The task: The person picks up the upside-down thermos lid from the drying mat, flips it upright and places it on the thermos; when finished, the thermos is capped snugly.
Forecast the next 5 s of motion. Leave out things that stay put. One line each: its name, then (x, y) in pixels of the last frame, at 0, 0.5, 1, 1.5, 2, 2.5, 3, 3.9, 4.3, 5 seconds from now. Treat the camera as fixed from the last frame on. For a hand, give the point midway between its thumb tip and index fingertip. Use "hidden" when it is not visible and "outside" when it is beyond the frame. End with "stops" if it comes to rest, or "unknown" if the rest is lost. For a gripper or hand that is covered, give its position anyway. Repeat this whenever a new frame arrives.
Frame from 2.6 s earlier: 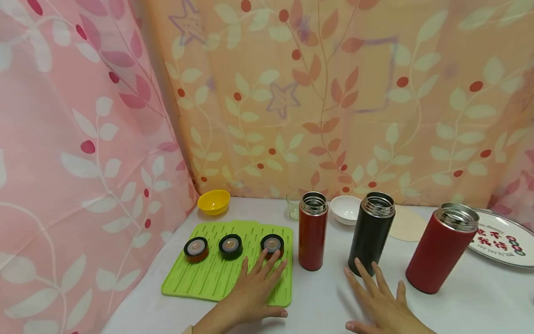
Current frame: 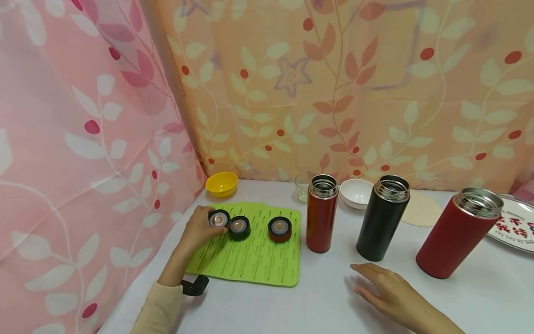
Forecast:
red thermos lid with steel top: (219, 220) (254, 225) (289, 233) (316, 246) (326, 244) (326, 238) (330, 239) (322, 233) (309, 199) (318, 179)
left hand: (218, 221) (255, 226) (290, 236) (319, 250) (323, 242) (317, 236) (318, 241) (316, 231) (303, 199) (312, 177)
right hand: (350, 284) (348, 275) (337, 256) (333, 241) (332, 237) (335, 235) (337, 232) (332, 234) (335, 217) (324, 206)

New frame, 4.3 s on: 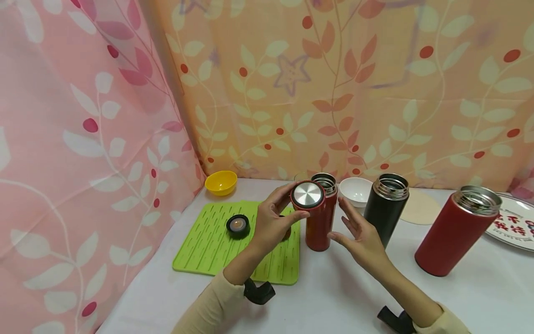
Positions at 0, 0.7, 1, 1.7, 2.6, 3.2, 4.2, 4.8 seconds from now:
red thermos lid with steel top: (308, 198) (318, 178) (321, 177) stops
left hand: (303, 197) (312, 175) (315, 174) (319, 176) stops
right hand: (334, 215) (324, 205) (325, 205) unknown

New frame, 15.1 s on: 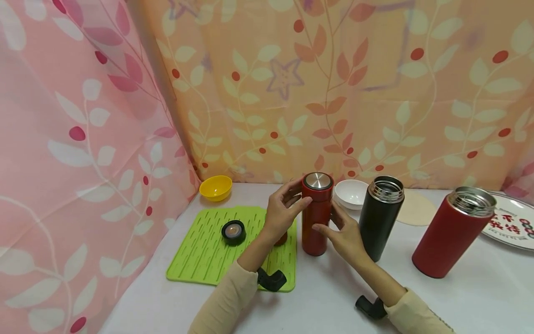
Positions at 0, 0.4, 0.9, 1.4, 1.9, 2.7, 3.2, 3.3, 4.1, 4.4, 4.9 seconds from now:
black thermos lid: (233, 233) (233, 233) (233, 233) (233, 232) (234, 231) (254, 225) (283, 226) (289, 226) (329, 225) stops
left hand: (307, 189) (294, 201) (248, 216) (233, 227) (231, 231) (255, 226) (283, 228) (290, 228) (326, 226) (318, 215) (319, 221)
right hand: (321, 210) (321, 210) (320, 210) (320, 209) (321, 209) (325, 212) (334, 219) (334, 220) (341, 219) (343, 219) (346, 215)

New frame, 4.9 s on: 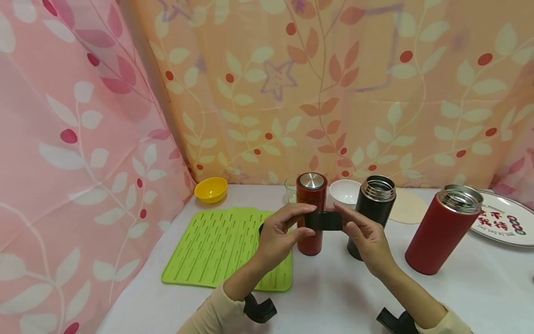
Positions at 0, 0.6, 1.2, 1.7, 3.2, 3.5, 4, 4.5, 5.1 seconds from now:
black thermos lid: (324, 221) (330, 221) (321, 220) (332, 205) (381, 179) stops
left hand: (313, 220) (318, 220) (316, 219) (326, 202) (378, 174) (380, 174) (377, 178) (379, 179) (376, 182)
right hand: (339, 214) (339, 219) (344, 218) (391, 205) (379, 213) stops

